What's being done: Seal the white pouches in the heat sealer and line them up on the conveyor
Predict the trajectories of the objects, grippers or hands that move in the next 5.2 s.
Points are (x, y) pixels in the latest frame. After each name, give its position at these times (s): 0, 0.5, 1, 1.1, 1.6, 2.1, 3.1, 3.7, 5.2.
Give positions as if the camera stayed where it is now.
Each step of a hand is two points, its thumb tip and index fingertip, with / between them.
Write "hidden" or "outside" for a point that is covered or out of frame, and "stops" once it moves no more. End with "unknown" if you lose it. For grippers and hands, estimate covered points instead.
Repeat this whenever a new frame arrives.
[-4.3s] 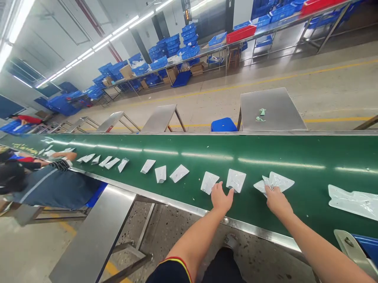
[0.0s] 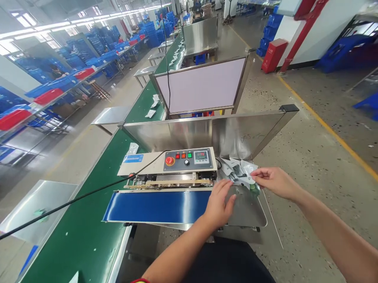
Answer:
white pouch: (247, 178) (226, 211) (214, 198) (209, 198) (178, 199) (178, 199) (178, 199) hidden hidden
white pouch: hidden hidden hidden hidden (238, 172) (231, 197) (189, 196) (155, 199) hidden
white pouch: hidden hidden hidden hidden hidden hidden (242, 168) (242, 197) hidden
left hand: (235, 197)/(235, 184) (221, 201)/(227, 205) (208, 187)/(210, 195) (203, 188)/(206, 194) (197, 196)/(200, 195) (225, 193)/(230, 197) (188, 197)/(190, 196) (231, 191)/(237, 192) (116, 231)/(126, 229)
right hand: (249, 176)/(250, 176) (232, 208)/(233, 210) (220, 191)/(222, 194) (215, 190)/(219, 194) (240, 164)/(241, 167) (244, 193)/(242, 196) (243, 169)/(245, 173) (244, 191)/(245, 196) (114, 222)/(125, 218)

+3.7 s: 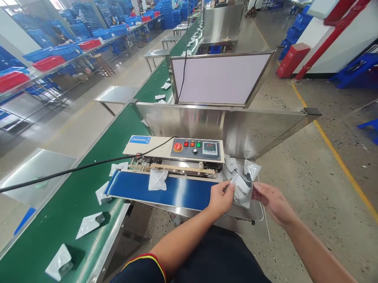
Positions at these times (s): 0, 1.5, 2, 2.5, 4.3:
white pouch: (242, 190) hidden (165, 187) (165, 187) hidden
white pouch: hidden (112, 204) (117, 203) (101, 211) (148, 199)
bunch of white pouches: hidden (99, 191) (121, 179) (99, 202) (245, 190)
left hand: (235, 183)/(239, 185) (113, 206)/(122, 206) (116, 204)/(119, 204) (98, 209)/(105, 204) (140, 203)/(146, 199)
right hand: (250, 184)/(247, 189) (113, 197)/(124, 195) (128, 179)/(129, 175) (115, 210)/(106, 203) (262, 185)/(255, 180)

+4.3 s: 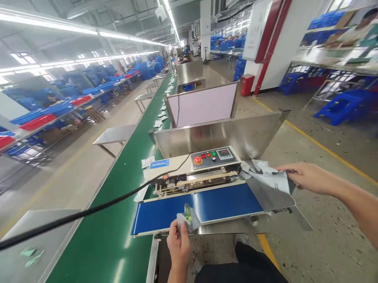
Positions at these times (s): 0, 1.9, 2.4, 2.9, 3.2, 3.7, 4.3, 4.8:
white pouch: hidden (241, 190) (213, 191) (190, 194) (190, 194) (190, 194) hidden hidden
white pouch: hidden hidden hidden (269, 177) (262, 185) (245, 188) (214, 191) (214, 191)
white pouch: hidden hidden hidden hidden hidden hidden (257, 157) (269, 170)
left hand: (184, 223)/(184, 222) (229, 182)/(232, 191) (221, 190)/(220, 192) (258, 175)/(258, 178) (251, 182)/(251, 190) (234, 183)/(234, 188) (233, 185)/(233, 185) (257, 178)/(262, 184)
right hand: (282, 171)/(274, 169) (242, 183)/(243, 186) (262, 162)/(260, 164) (272, 173)/(271, 177) (268, 180)/(265, 188) (245, 179)/(248, 184) (257, 159)/(260, 162) (272, 171)/(271, 181)

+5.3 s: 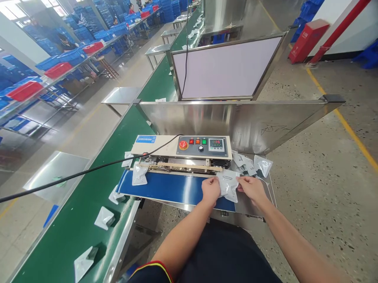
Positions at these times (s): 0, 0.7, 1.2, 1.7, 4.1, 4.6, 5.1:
white pouch: (228, 185) (184, 181) (184, 181) (184, 181) hidden hidden hidden
white pouch: hidden (256, 170) (242, 189) (226, 184) hidden hidden hidden
bunch of white pouches: hidden hidden hidden hidden (137, 175) (131, 189) (121, 191)
white pouch: hidden hidden hidden hidden outside outside (48, 276)
left hand: (219, 175)/(221, 182) (232, 183)/(231, 173) (235, 183)/(239, 191) (217, 174)/(219, 183) (114, 236)/(122, 236) (117, 249)/(126, 250) (113, 240)/(117, 237)
right hand: (232, 177)/(234, 182) (250, 163)/(258, 167) (248, 187)/(248, 190) (233, 178)/(233, 181) (136, 172)/(134, 171) (127, 186)/(129, 180) (123, 190)/(124, 189)

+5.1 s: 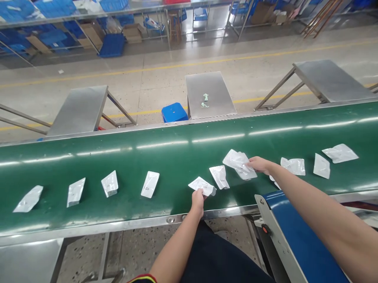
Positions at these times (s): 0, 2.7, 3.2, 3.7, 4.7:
bunch of white pouches: (239, 164) hidden outside outside hidden

